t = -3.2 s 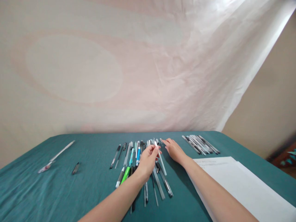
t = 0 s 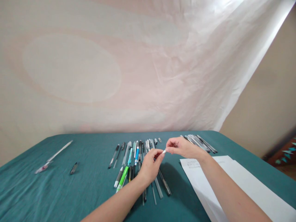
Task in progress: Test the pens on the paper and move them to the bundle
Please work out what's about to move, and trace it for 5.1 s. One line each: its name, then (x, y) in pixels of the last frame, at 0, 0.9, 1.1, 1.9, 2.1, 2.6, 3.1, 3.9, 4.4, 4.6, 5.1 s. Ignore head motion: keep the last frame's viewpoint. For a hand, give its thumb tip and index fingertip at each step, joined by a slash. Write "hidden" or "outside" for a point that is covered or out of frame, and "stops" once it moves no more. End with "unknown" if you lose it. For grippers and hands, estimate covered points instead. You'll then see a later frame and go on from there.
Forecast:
light blue and white pen: (161, 155) (160, 156) (161, 155) (161, 157) (162, 158) (165, 161) (226, 157) (234, 164) (225, 164) stops
left hand: (164, 154)/(167, 155) (163, 155)/(165, 155) (163, 155)/(165, 155) (163, 157)/(165, 156) (164, 159)/(165, 157) (164, 162)/(166, 162) outside/(210, 205) stops
right hand: (167, 150)/(168, 152) (166, 151)/(168, 154) (168, 151)/(170, 153) (168, 153)/(170, 158) (169, 157)/(167, 154) (172, 160)/(171, 163) (212, 161)/(213, 162) (218, 162)/(222, 167) (212, 163)/(215, 167) stops

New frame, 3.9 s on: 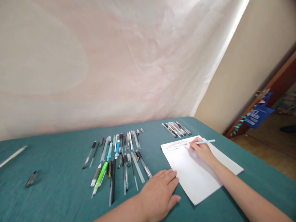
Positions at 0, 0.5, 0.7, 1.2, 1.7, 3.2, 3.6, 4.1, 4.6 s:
light blue and white pen: (202, 142) (195, 144) (195, 144) (195, 143) (196, 144) (196, 143) (196, 144) (195, 143) (192, 147)
right hand: (190, 143)/(193, 146) (186, 144)/(188, 148) (185, 145)/(187, 148) (186, 145)/(187, 148) (186, 145)/(188, 148) (186, 145)/(187, 148) (186, 146)/(188, 148) (187, 145)/(188, 148) (184, 144)/(181, 144)

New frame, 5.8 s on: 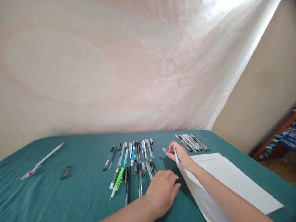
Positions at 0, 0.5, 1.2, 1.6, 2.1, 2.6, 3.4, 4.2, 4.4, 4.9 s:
light blue and white pen: (176, 155) (183, 172) (188, 175) (187, 175) (187, 181) (172, 168) (170, 168) (172, 152) (178, 143) (181, 142)
clear pen cap: (165, 150) (167, 165) (162, 159) (165, 160) (165, 164) (156, 156) (156, 155) (161, 143) (169, 138) (176, 137)
left hand: (180, 186)/(182, 182) (167, 159)/(167, 163) (160, 153)/(162, 158) (165, 156)/(167, 162) (172, 162)/(170, 167) (162, 156)/(158, 152) (169, 162)/(158, 151) (162, 159)/(155, 148) (165, 172)/(167, 161) (167, 176)/(168, 172)
right hand: (168, 154)/(170, 150) (170, 168)/(171, 164) (180, 169)/(176, 169) (176, 171)/(175, 170) (174, 174)/(174, 176) (176, 175)/(174, 175) (176, 181)/(171, 180) (178, 156)/(176, 157) (184, 146)/(183, 146) (186, 146)/(186, 147)

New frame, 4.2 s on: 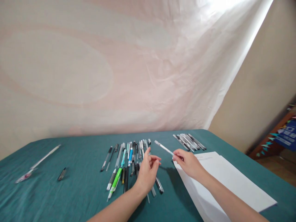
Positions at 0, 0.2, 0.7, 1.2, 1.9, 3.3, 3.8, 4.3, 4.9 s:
light blue and white pen: (168, 151) (174, 142) (178, 141) (178, 141) stops
clear pen cap: (158, 143) (166, 137) (174, 136) (173, 137) hidden hidden hidden hidden hidden
clear pen with black grip: (159, 184) (159, 184) (159, 184) (159, 184) (151, 174) (157, 164) (154, 163) stops
thin pen ink refill: hidden hidden hidden hidden hidden (150, 149) (136, 138) (135, 138) (137, 140)
left hand: (158, 159)/(152, 148) (162, 172)/(164, 160) (163, 175)/(165, 171) (158, 165)/(160, 163) (145, 165)/(143, 166) (157, 156)/(156, 158) (136, 137)/(136, 138) (135, 137)/(135, 137) (138, 137)/(138, 139)
right hand: (175, 155)/(173, 157) (181, 145)/(180, 146) (183, 145)/(183, 146) (182, 145)/(184, 145) (156, 178)/(154, 169) (164, 171)/(165, 169) (161, 171)/(162, 170) (162, 171)/(163, 171) (162, 173)/(164, 172)

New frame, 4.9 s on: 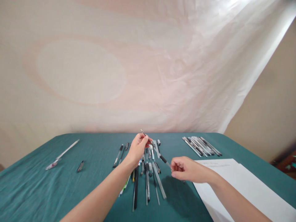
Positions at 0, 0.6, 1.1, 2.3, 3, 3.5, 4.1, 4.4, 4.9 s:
clear pen with black grip: (171, 166) (171, 165) (169, 160) (168, 162) (165, 170) (165, 168) (165, 164) stops
thin pen ink refill: (148, 139) (156, 142) hidden hidden hidden hidden hidden hidden hidden
small silver pen tip cone: hidden hidden hidden (152, 144) (154, 147) (155, 148) (155, 150) stops
left hand: (149, 136)/(149, 139) (159, 143)/(157, 145) (165, 158)/(163, 159) (154, 145)/(153, 149) (153, 145)/(153, 147) (155, 146)/(153, 147) (155, 147)/(151, 146) (155, 148)/(149, 145) (155, 147)/(148, 145)
right hand: (174, 176)/(175, 175) (172, 172)/(173, 171) (169, 165)/(169, 166) (168, 167)/(168, 167) (164, 174)/(165, 175) (164, 172)/(165, 173) (165, 166)/(164, 164) (165, 166)/(164, 164) (165, 164)/(163, 167)

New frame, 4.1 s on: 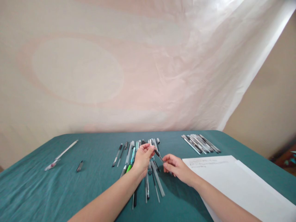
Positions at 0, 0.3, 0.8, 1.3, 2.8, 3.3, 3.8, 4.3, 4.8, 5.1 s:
clear pen with black grip: (163, 162) (163, 162) (164, 161) (163, 161) (162, 158) (164, 158) (165, 158) (169, 151) (177, 150) (181, 150)
small silver pen tip cone: (154, 149) (154, 149) (154, 149) (154, 149) (153, 147) (152, 146) (153, 147) (156, 147) (163, 151) (169, 151)
left hand: (154, 146)/(150, 145) (154, 146)/(148, 144) (154, 146)/(147, 144) (153, 146)/(147, 143) (151, 145)/(146, 143) (150, 144)/(146, 142) (152, 145)/(147, 142) (155, 147)/(150, 144) (163, 152)/(157, 149) (199, 198)/(197, 183)
right hand: (163, 164)/(163, 162) (164, 164)/(162, 163) (164, 162)/(162, 165) (164, 162)/(162, 166) (164, 162)/(163, 158) (165, 161)/(165, 161) (167, 157)/(162, 162) (172, 155)/(169, 149) (174, 151)/(170, 148) (178, 149)/(177, 149)

